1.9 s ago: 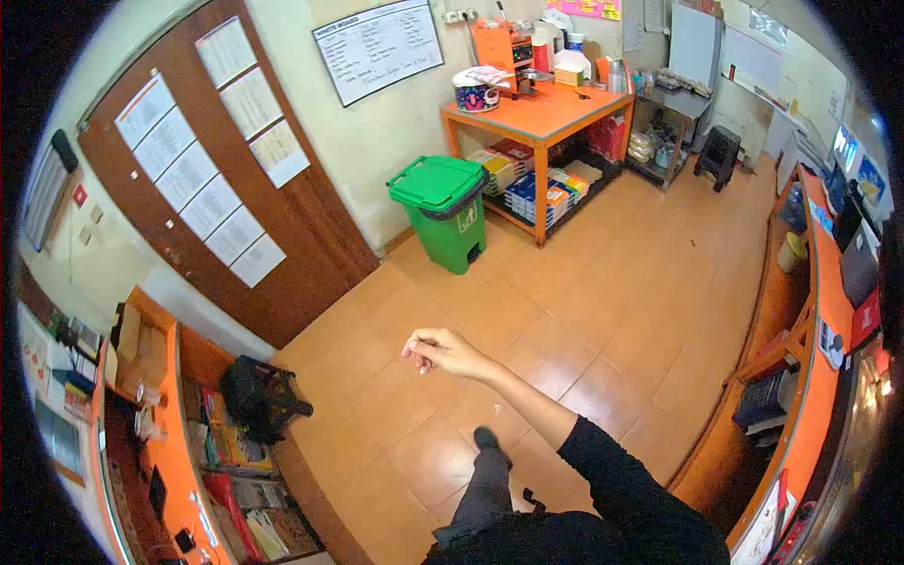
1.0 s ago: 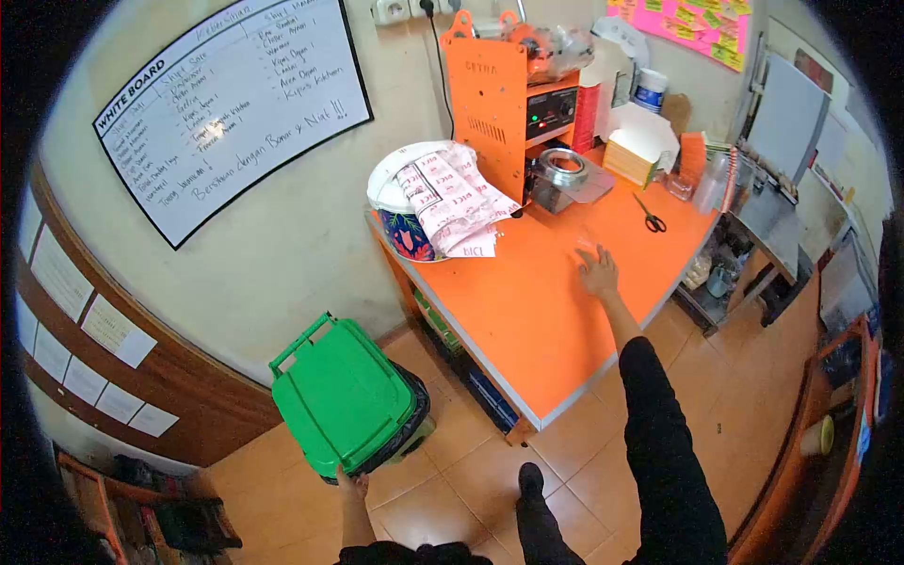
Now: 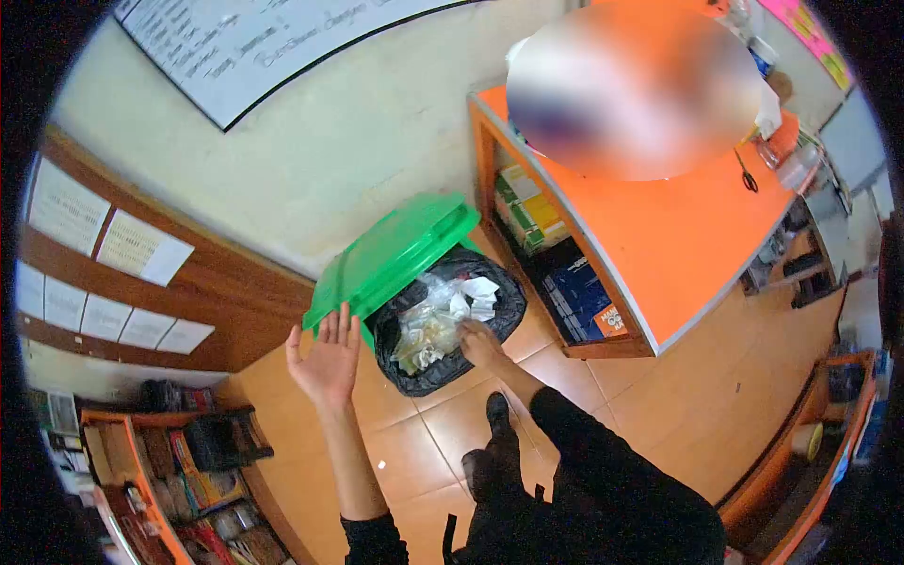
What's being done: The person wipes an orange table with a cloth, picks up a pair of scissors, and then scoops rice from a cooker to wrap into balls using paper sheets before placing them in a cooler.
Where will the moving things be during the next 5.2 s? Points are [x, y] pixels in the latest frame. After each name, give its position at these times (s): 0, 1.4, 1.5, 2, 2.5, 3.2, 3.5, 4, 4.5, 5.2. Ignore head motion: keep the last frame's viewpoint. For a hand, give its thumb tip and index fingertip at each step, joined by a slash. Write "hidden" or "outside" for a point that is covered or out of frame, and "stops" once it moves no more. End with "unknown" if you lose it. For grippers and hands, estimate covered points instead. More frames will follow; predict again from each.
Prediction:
green trash bin lid: [393, 260] hidden hidden hidden [428, 307] stops
purple cloth: hidden hidden hidden hidden hidden [861, 355] [852, 321] [726, 170] [728, 206] [676, 249]
right hand: [464, 344]/[460, 330] [694, 537]/[689, 535] [724, 529]/[719, 526] [859, 399]/[860, 398] [879, 357]/[879, 359] [853, 347]/[852, 339] [848, 310]/[842, 309] [709, 168]/[704, 164] [710, 217]/[707, 208] [671, 270]/[658, 262]

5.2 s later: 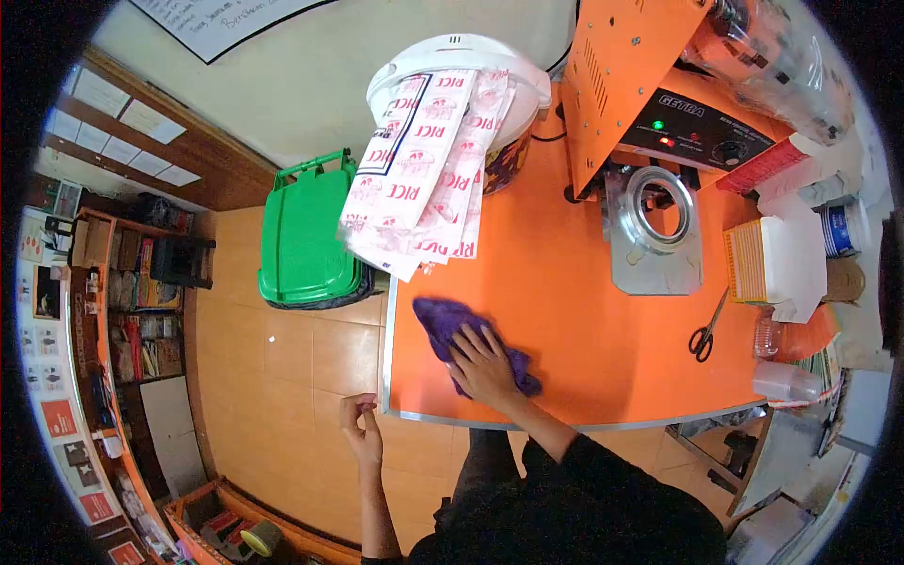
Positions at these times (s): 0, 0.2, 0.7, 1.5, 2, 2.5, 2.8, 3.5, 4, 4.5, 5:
purple cloth: [472, 346] [550, 280] [528, 221] [561, 120] [495, 232] [440, 326] [456, 351] [507, 252] [541, 387] [645, 388] [639, 322]
floral rice cooker with white lid: [460, 116] [460, 116] [460, 105] [473, 106] [468, 104] [495, 114] [517, 147] stops
left hand: [368, 403]/[374, 399] [356, 395]/[362, 386] [450, 237]/[429, 211] [434, 210]/[411, 184] [430, 204]/[408, 178] [447, 209]/[426, 181] [369, 295]/[339, 281] [392, 439]/[388, 429] [432, 422]/[437, 414] [509, 389]/[513, 388] [522, 393]/[525, 391]
right hand: [456, 360]/[462, 342] [524, 276]/[541, 263] [511, 214]/[521, 198] [534, 120]/[539, 119] [467, 230]/[473, 218] [409, 349]/[410, 342] [437, 355]/[432, 342] [481, 242]/[494, 223] [515, 382]/[527, 367] [615, 381]/[624, 369] [604, 292]/[621, 267]

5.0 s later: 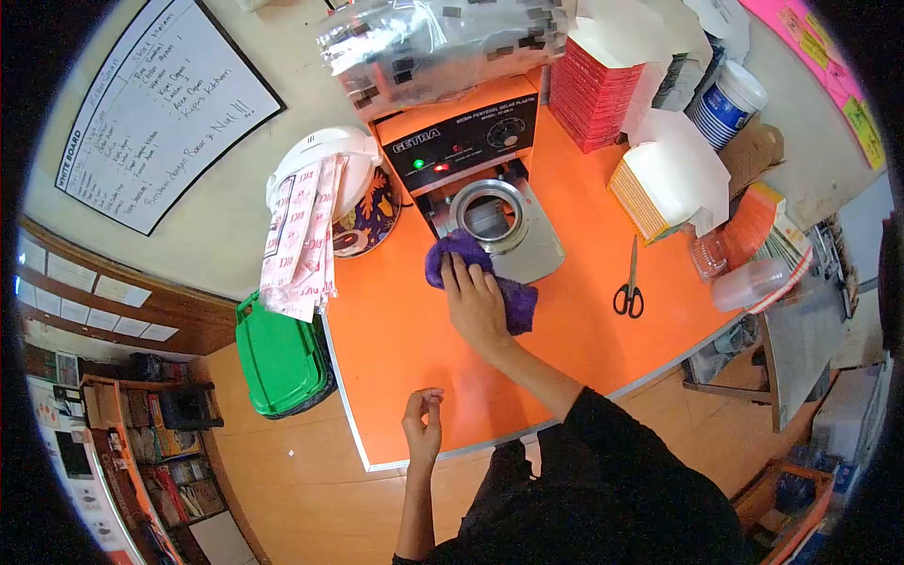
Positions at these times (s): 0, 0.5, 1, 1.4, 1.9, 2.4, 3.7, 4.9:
purple cloth: [477, 280] [522, 261] [540, 228] [536, 222] [536, 209] [584, 205] [510, 244] [478, 288]
metal cup sealer tray: [501, 229] [501, 229] [490, 234] [491, 233] [487, 236] [476, 208] hidden hidden
left hand: [432, 395]/[439, 394] [452, 320]/[459, 311] [477, 293]/[485, 294] [489, 297]/[490, 289] [491, 297]/[486, 289] [464, 247]/[422, 255] [423, 346]/[408, 345] [409, 431]/[410, 429]
right hand: [449, 274]/[450, 246] [507, 274]/[509, 257] [540, 219]/[538, 193] [529, 199]/[520, 179] [529, 203]/[525, 202] [576, 202]/[578, 200] [491, 250]/[495, 233] [466, 288]/[463, 271]

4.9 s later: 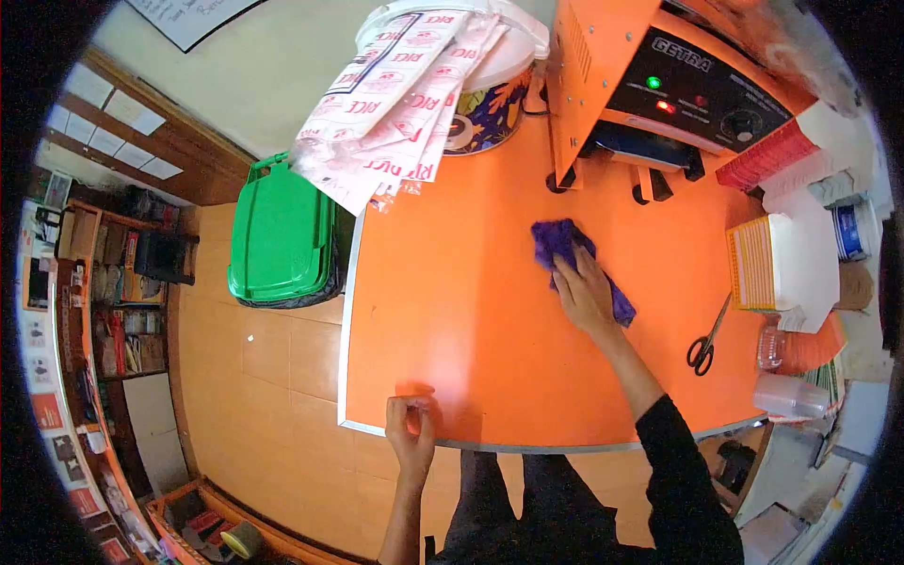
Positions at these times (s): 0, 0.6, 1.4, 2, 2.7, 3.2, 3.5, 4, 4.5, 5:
purple cloth: [576, 266] [531, 174] [455, 392] [686, 217] [716, 405] [704, 347] [710, 218] [705, 264] [705, 383] [589, 413]
black-handled scissors: [708, 342] [708, 342] [708, 342] [708, 342] [709, 331] [633, 349] [577, 376] [518, 416] [435, 322] [453, 310]
left hand: [422, 407]/[423, 406] [406, 425]/[405, 422] [394, 425]/[397, 427] [530, 402]/[538, 402] [696, 368]/[711, 342] [635, 390]/[610, 359] [580, 428]/[539, 393] [513, 470]/[491, 429] [452, 368]/[446, 340] [718, 369]/[749, 333]
right hand: [563, 259]/[566, 237] [506, 171]/[520, 151] [439, 416]/[429, 393] [676, 203]/[679, 189] [722, 403]/[736, 388] [694, 340]/[696, 323] [700, 215]/[703, 200] [689, 264]/[694, 247] [694, 382]/[705, 366] [587, 424]/[593, 403]

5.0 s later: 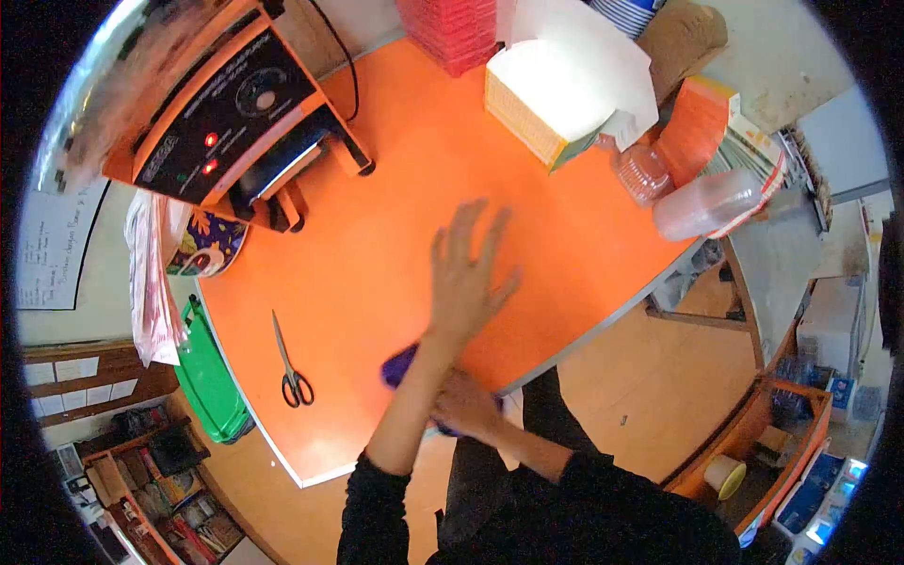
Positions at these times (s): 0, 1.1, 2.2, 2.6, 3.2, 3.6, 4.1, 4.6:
purple cloth: [431, 384] [527, 93] [502, 226] [499, 279] [603, 261] [364, 429] [305, 428] [651, 257]
black-handled scissors: [290, 370] [290, 370] [288, 376] [300, 452] [345, 529] [323, 543] [283, 533] [336, 472]
stack of green and yellow paper food boxes: [559, 96] [388, 51] [402, 65] stops
left hand: [511, 269]/[501, 212] [401, 74]/[396, 59] [298, 382]/[285, 382] [296, 456]/[301, 441] [336, 536]/[337, 518] [312, 551]/[315, 536] [279, 535]/[282, 523] [348, 480]/[345, 475]
right hand: [434, 395]/[430, 374] [510, 66]/[521, 54] [471, 200]/[480, 177] [489, 266]/[489, 236] [577, 288]/[579, 261] [331, 449]/[315, 434] [283, 450]/[271, 434] [656, 295]/[663, 276]

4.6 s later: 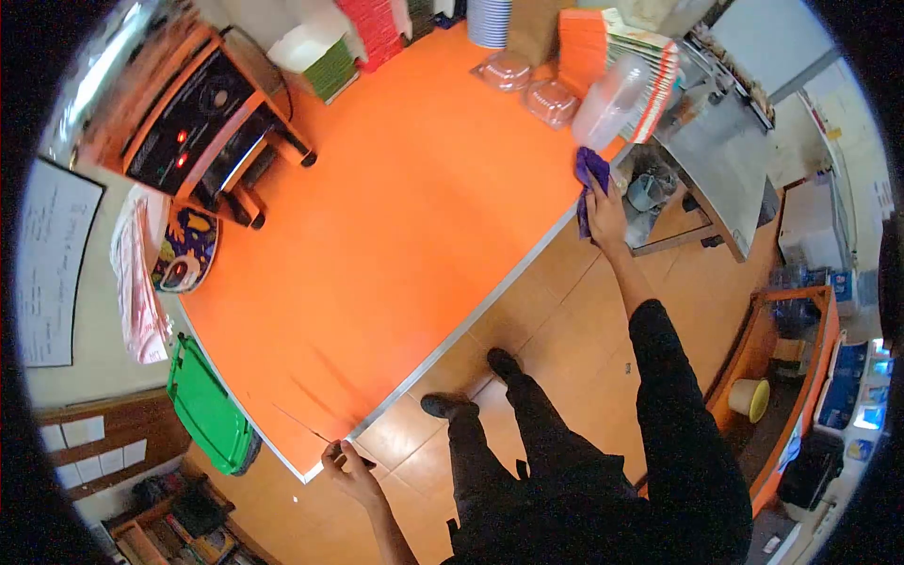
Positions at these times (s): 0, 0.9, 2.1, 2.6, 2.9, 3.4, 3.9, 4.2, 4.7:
purple cloth: [590, 184] [680, 351] [829, 324] [831, 323] [831, 323] [831, 323] hidden hidden hidden
black-handled scissors: [331, 442] [588, 183] hidden hidden hidden hidden hidden hidden hidden
left hand: [341, 443]/[339, 443] [546, 192]/[503, 200] [821, 287]/[821, 286] [799, 301]/[795, 298] [795, 282]/[789, 278] [797, 254]/[790, 257] [870, 187]/[871, 194] unknown
right hand: [589, 194]/[592, 178] [751, 340]/[746, 343] [856, 330]/[853, 336] [783, 353]/[777, 353] [798, 349]/[791, 350] [812, 283]/[805, 286] [839, 245]/[833, 244] [847, 203]/[842, 201] [843, 174]/[839, 172]

